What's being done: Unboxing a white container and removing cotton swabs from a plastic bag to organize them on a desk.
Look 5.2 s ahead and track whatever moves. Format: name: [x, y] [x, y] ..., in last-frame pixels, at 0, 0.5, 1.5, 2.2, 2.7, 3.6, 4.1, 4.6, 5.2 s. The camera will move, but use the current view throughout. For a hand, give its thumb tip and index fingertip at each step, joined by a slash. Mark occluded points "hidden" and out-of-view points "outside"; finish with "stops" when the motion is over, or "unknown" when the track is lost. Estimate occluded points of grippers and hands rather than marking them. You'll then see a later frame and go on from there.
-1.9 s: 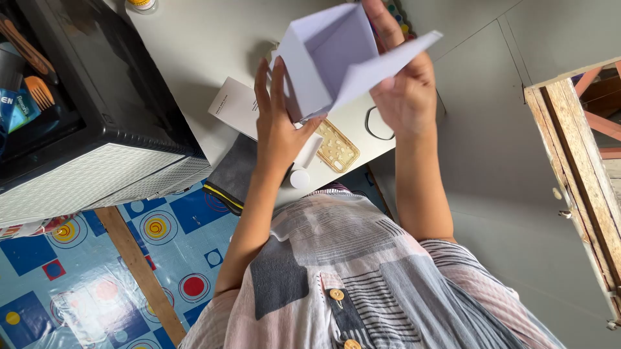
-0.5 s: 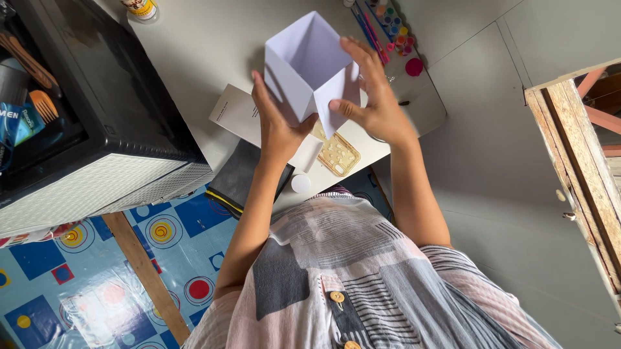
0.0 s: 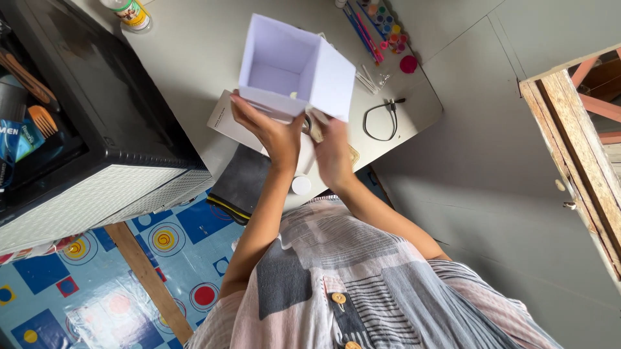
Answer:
lavender-white rigid box with hinged lid: [289, 72] [327, 67] outside outside outside stops
wet wipes pack with yellow sticker: hidden hidden outside outside outside outside outside [232, 13] [223, 20]
left hand: [312, 103]/[234, 95] [301, 129]/[253, 86] outside outside outside outside outside [233, 14]/[225, 26] outside
right hand: [325, 113]/[322, 92] [299, 128]/[346, 63] [336, 38]/outside outside outside outside [363, 4]/outside outside outside

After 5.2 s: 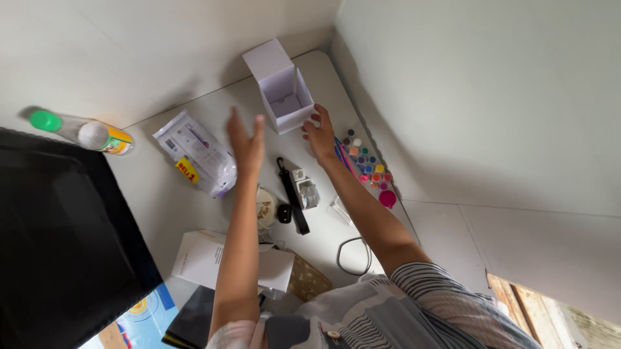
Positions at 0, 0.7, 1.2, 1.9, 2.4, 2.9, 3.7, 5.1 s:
lavender-white rigid box with hinged lid: [286, 97] [334, 62] [335, 62] [337, 60] [337, 60] [339, 55] [341, 58] [332, 78]
left hand: [260, 118]/[235, 107] [322, 68]/[308, 60] [325, 68]/[309, 63] [322, 72]/[306, 65] [327, 78]/[312, 59] [326, 77]/[315, 56] [331, 85]/[316, 66] [325, 208]/[325, 197]
right hand: [307, 121]/[316, 104] [341, 88]/[354, 78] [336, 98]/[356, 81] [341, 105]/[358, 82] [347, 103]/[346, 69] [340, 97]/[356, 72] [339, 104]/[349, 80] [348, 182]/[350, 182]

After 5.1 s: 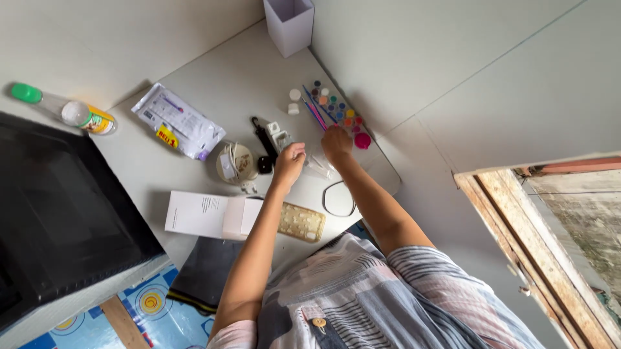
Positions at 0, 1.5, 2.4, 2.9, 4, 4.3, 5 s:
lavender-white rigid box with hinged lid: [289, 23] [290, 11] [239, 36] [246, 36] [277, 157] [273, 166] [292, 163]
bunch of blue and pink paintbrushes: [317, 112] [329, 51] [293, 61] [297, 60] [292, 107] stops
white cardboard carton with printed text: [213, 215] [213, 215] [213, 215] [213, 215] [213, 215] [213, 215] [224, 181]
left hand: [305, 152]/[305, 144] [289, 29]/[285, 26] [242, 62]/[239, 61] [247, 59]/[245, 56] [268, 173]/[268, 166] [254, 190]/[235, 162] [190, 177]/[190, 172]
right hand: [328, 135]/[330, 135] [332, 79]/[329, 83] [299, 82]/[298, 84] [310, 81]/[307, 82] [289, 179]/[274, 118] [286, 192]/[286, 149] [304, 169]/[309, 152]

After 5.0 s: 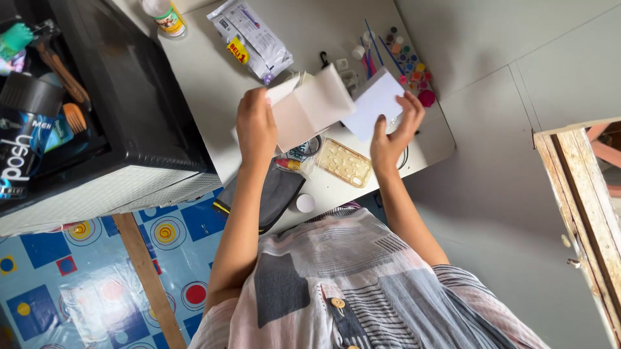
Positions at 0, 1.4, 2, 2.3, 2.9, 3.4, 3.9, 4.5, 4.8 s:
white cardboard carton with printed text: [303, 109] [310, 141] [306, 138] [302, 143] [309, 154] [305, 153] [305, 153] [312, 154] [322, 172]
left hand: [267, 99]/[268, 93] [287, 146]/[281, 121] [302, 161]/[278, 119] [261, 157]/[258, 134] [289, 158]/[284, 129] [282, 159]/[276, 134] [283, 143]/[280, 142] [282, 139]/[280, 144] [301, 150]/[305, 124]
right hand: [380, 116]/[394, 96] [323, 131]/[319, 127] [320, 104]/[324, 98] [304, 140]/[306, 110] [309, 136]/[308, 126] [321, 115]/[342, 93] [308, 117]/[310, 117] [320, 126]/[325, 116] [313, 130]/[322, 128]

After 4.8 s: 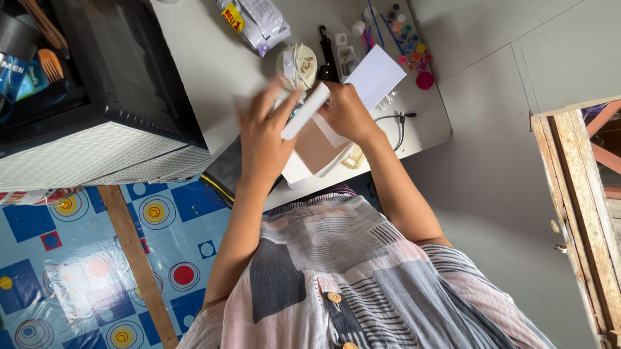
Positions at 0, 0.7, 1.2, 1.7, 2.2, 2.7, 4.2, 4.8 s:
white cardboard carton with printed text: [314, 143] [316, 146] [331, 144] [334, 143] [340, 143] [338, 143] [333, 145] [308, 125]
left hand: [293, 119]/[298, 89] [294, 112]/[299, 103] [315, 115]/[311, 108] [316, 116]/[312, 112] [312, 130]/[309, 115] [312, 134]/[305, 122] [295, 118]/[309, 105] [296, 95]/[298, 98]
right hand: [307, 99]/[316, 97] [307, 106]/[310, 111] [317, 110]/[318, 110] [316, 111]/[320, 116] [320, 113]/[322, 116] [320, 114]/[319, 116] [332, 121]/[321, 115] [295, 78]/[312, 79]

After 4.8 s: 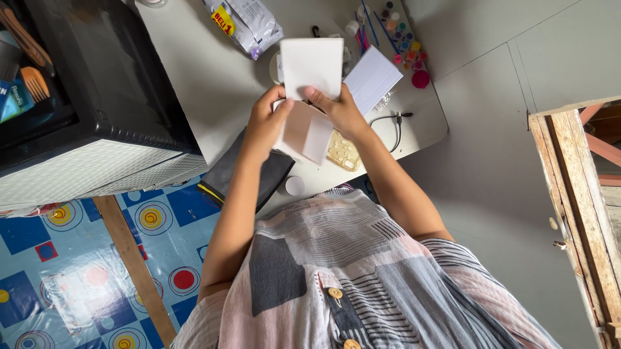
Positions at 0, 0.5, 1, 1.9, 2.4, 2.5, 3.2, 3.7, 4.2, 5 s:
white cardboard carton with printed text: [305, 130] [309, 153] [289, 180] [291, 172] [284, 157] [284, 156] [274, 146] [271, 133] [268, 122] [279, 116]
white cardboard lid flap: hidden hidden [328, 58] [294, 25] stops
left hand: [291, 100]/[293, 104] [288, 97]/[300, 106] [314, 115]/[337, 122] [284, 145]/[292, 139] [296, 117]/[295, 121] [293, 120]/[292, 121] [293, 113]/[293, 112] [293, 113]/[297, 109] [298, 103]/[299, 105] [301, 91]/[299, 94]
right hand: [290, 83]/[306, 83] [305, 82]/[316, 72] [323, 90]/[323, 83] [311, 132]/[302, 127] [298, 111]/[298, 113] [299, 107]/[300, 110] [301, 98]/[302, 103] [304, 91]/[308, 97] [311, 81]/[315, 90] [309, 77]/[332, 94]

